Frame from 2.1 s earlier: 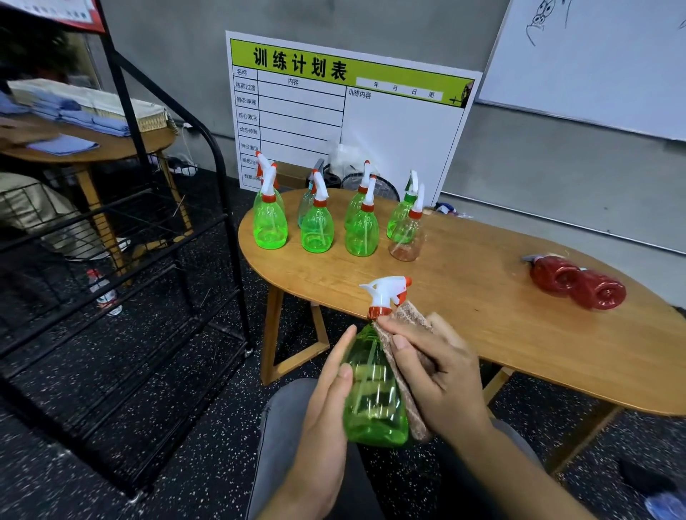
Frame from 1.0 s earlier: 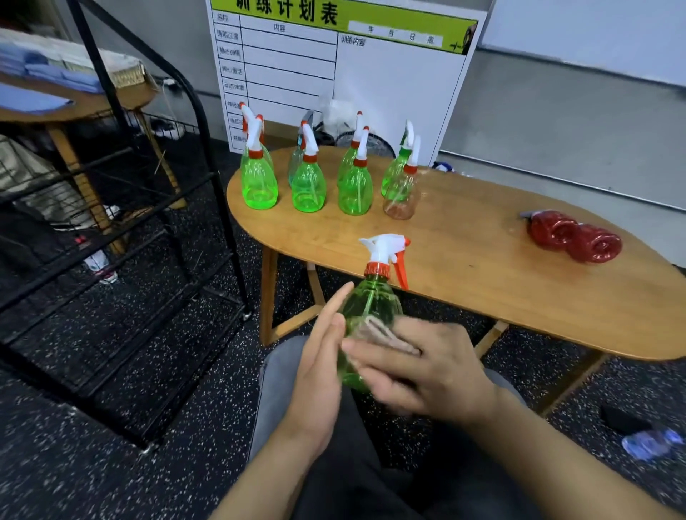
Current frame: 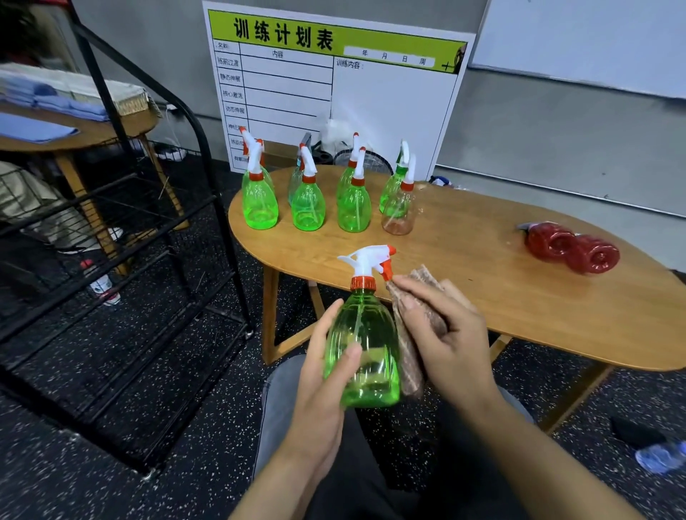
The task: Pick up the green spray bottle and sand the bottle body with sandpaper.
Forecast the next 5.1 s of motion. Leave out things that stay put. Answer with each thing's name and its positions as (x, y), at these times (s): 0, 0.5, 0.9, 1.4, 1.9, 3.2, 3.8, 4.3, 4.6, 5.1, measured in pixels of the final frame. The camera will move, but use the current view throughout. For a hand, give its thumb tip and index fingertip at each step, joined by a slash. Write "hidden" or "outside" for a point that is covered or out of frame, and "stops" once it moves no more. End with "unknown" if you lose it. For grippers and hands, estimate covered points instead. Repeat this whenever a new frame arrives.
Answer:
green spray bottle: (363, 338) (365, 341) (371, 342) (362, 335) (353, 340) (366, 334) (357, 330) (351, 329) (357, 337) (356, 329)
folded brown sandpaper: (415, 325) (391, 329) (384, 353) (371, 376) (378, 343) (411, 344) (366, 371) (361, 361) (379, 331) (367, 373)
left hand: (369, 346)/(350, 299) (346, 333)/(349, 298) (344, 335)/(359, 301) (328, 333)/(347, 303) (322, 330)/(340, 300) (340, 334)/(349, 298) (323, 335)/(345, 302) (316, 334)/(338, 301) (332, 332)/(344, 301) (319, 335)/(341, 302)
right hand: (407, 301)/(396, 275) (384, 313)/(371, 286) (368, 359)/(350, 335) (356, 395)/(336, 373) (363, 334)/(350, 305) (405, 323)/(398, 294) (349, 384)/(330, 369) (342, 375)/(323, 352) (362, 313)/(346, 297) (347, 387)/(331, 366)

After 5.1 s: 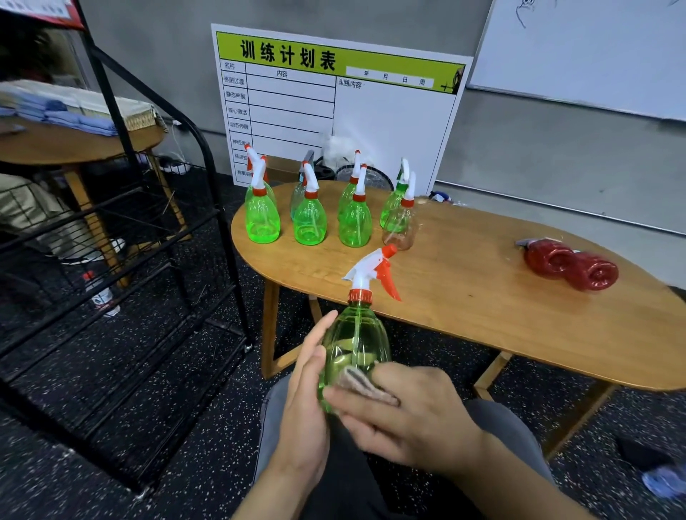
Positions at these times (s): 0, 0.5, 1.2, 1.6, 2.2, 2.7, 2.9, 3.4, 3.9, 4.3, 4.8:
green spray bottle: (356, 345) (357, 352) (362, 358) (366, 362) (367, 361) (360, 352) (362, 354) (386, 371) (371, 352) (368, 365) (371, 363)
folded brown sandpaper: (367, 390) (402, 360) (396, 361) (394, 360) (392, 369) (372, 415) (399, 388) (421, 347) (378, 409) (398, 353) (403, 359)
left hand: (319, 351)/(342, 318) (370, 359)/(346, 312) (337, 349)/(348, 314) (343, 351)/(359, 317) (323, 341)/(359, 322) (311, 340)/(348, 317) (350, 344)/(351, 313) (366, 359)/(372, 323) (343, 353)/(363, 324) (342, 344)/(360, 319) (342, 346)/(360, 320)
right hand: (346, 404)/(331, 383) (399, 337)/(386, 311) (382, 345)/(368, 317) (376, 343)/(360, 322) (374, 354)/(356, 336) (351, 430)/(335, 403) (394, 373)/(374, 349) (415, 320)/(401, 298) (361, 422)/(342, 403) (386, 332)/(373, 310) (390, 339)/(374, 318)

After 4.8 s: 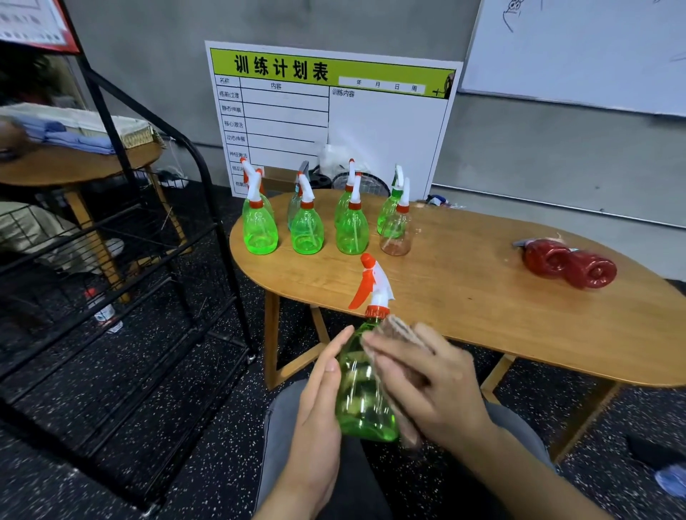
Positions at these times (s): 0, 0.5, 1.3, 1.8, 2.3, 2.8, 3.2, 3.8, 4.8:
green spray bottle: (369, 372) (359, 358) (359, 360) (367, 368) (371, 366) (369, 367) (370, 370) (368, 369) (365, 366)
folded brown sandpaper: (400, 368) (382, 398) (407, 383) (394, 335) (406, 299) (403, 297) (388, 290) (406, 288) (417, 294)
left hand: (340, 356)/(357, 329) (329, 353)/(348, 325) (381, 381)/(346, 328) (393, 404)/(353, 335) (393, 402)/(354, 334) (392, 405)/(354, 336) (393, 410)/(358, 339) (391, 408)/(355, 337) (386, 409)/(354, 337)
right hand: (386, 348)/(369, 327) (368, 390)/(349, 369) (397, 362)/(391, 333) (378, 340)/(366, 316) (386, 296)/(379, 276) (383, 300)/(376, 280) (367, 293)/(361, 276) (385, 288)/(380, 268) (397, 269)/(392, 256)

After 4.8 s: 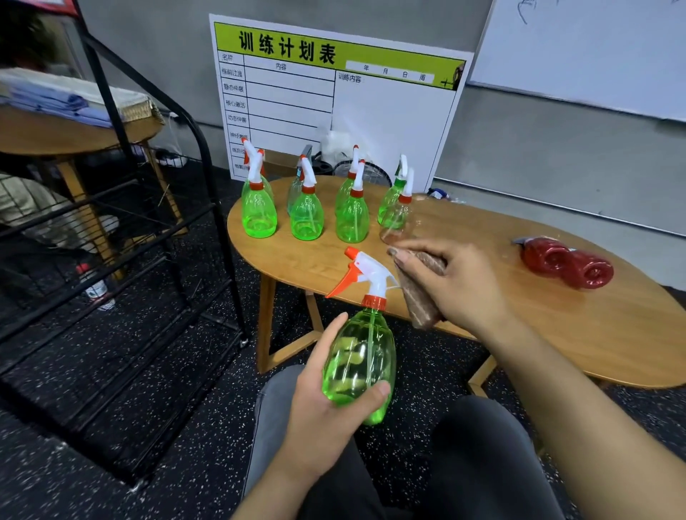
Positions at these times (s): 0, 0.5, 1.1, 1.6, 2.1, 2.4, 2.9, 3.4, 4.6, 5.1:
green spray bottle: (362, 353) (356, 348) (356, 352) (345, 335) (354, 338) (360, 343) (361, 341) (354, 346) (356, 348) (360, 349)
folded brown sandpaper: (418, 283) (411, 286) (371, 273) (392, 361) (391, 377) (394, 378) (400, 369) (398, 354) (383, 292) (407, 277)
left hand: (381, 396)/(352, 324) (375, 388)/(342, 318) (381, 393)/(348, 321) (361, 356)/(325, 307) (361, 360)/(338, 309) (333, 346)/(331, 309) (360, 357)/(346, 311) (382, 382)/(341, 317) stops
right hand: (399, 257)/(395, 244) (387, 267)/(390, 248) (349, 265)/(348, 243) (394, 333)/(388, 314) (391, 347)/(386, 326) (393, 347)/(388, 325) (397, 345)/(394, 322) (390, 333)/(382, 310) (365, 299)/(355, 276) (391, 276)/(387, 248)

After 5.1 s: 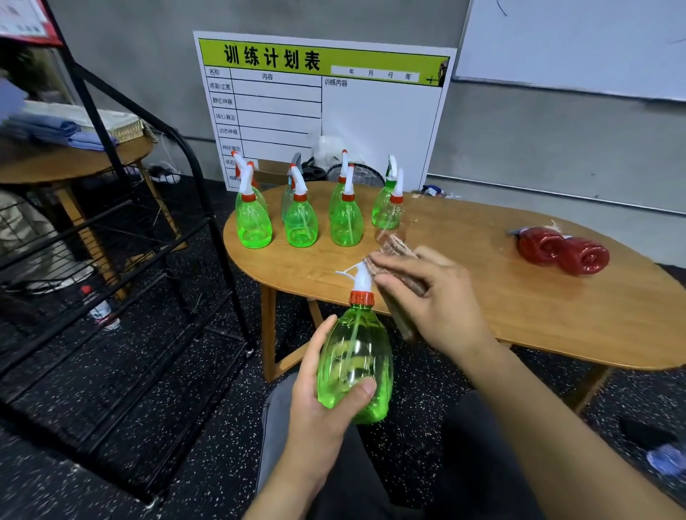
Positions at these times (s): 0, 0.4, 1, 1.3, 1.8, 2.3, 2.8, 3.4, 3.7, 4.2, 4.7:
green spray bottle: (356, 353) (354, 353) (345, 346) (351, 350) (354, 352) (342, 341) (394, 195) outside outside outside outside
folded brown sandpaper: (398, 279) (385, 296) (415, 313) (407, 295) (420, 276) (428, 280) (463, 233) outside outside outside outside
left hand: (380, 388)/(338, 321) (378, 387)/(337, 322) (370, 381)/(328, 316) (378, 387)/(335, 320) (380, 390)/(336, 320) (367, 377)/(325, 313) (439, 235)/(360, 154) outside outside outside outside
right hand: (381, 278)/(376, 251) (367, 301)/(357, 275) (400, 310)/(393, 288) (395, 294)/(389, 268) (404, 269)/(402, 244) (412, 270)/(409, 246) (440, 198)/(431, 170) outside outside outside outside

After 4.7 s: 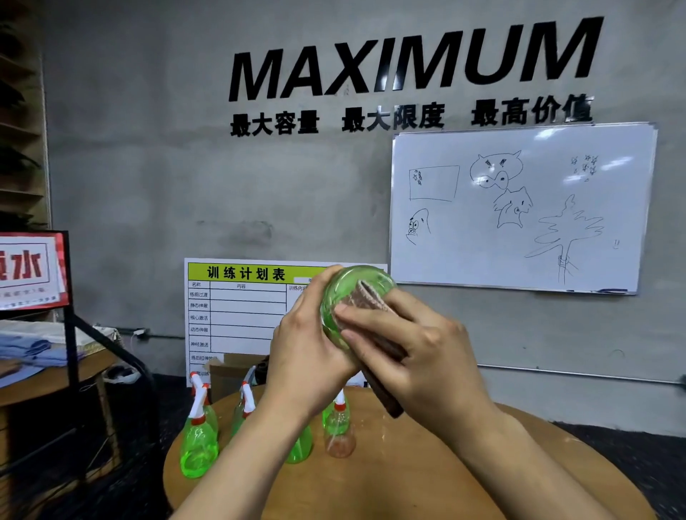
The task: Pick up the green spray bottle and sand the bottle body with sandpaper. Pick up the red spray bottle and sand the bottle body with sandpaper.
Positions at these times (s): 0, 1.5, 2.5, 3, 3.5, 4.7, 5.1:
green spray bottle: (357, 307) (436, 410) (390, 439) (383, 416) (377, 410) stops
folded brown sandpaper: (376, 338) (472, 456) (416, 470) (402, 441) (404, 440) (514, 474) (507, 463)
red spray bottle with pink and grey nozzle: (478, 441) (478, 441) (478, 441) (478, 441) (478, 441) (478, 438) (467, 416)
left hand: (362, 334)/(351, 271) (440, 420)/(443, 404) (402, 472)/(385, 428) (397, 433)/(369, 404) (390, 439)/(357, 415) (499, 460)/(490, 424) (490, 425)/(470, 401)
right hand: (349, 328)/(340, 306) (464, 426)/(460, 415) (413, 448)/(411, 440) (400, 426)/(400, 418) (402, 426)/(402, 420) (504, 469)/(509, 451) (500, 450)/(503, 438)

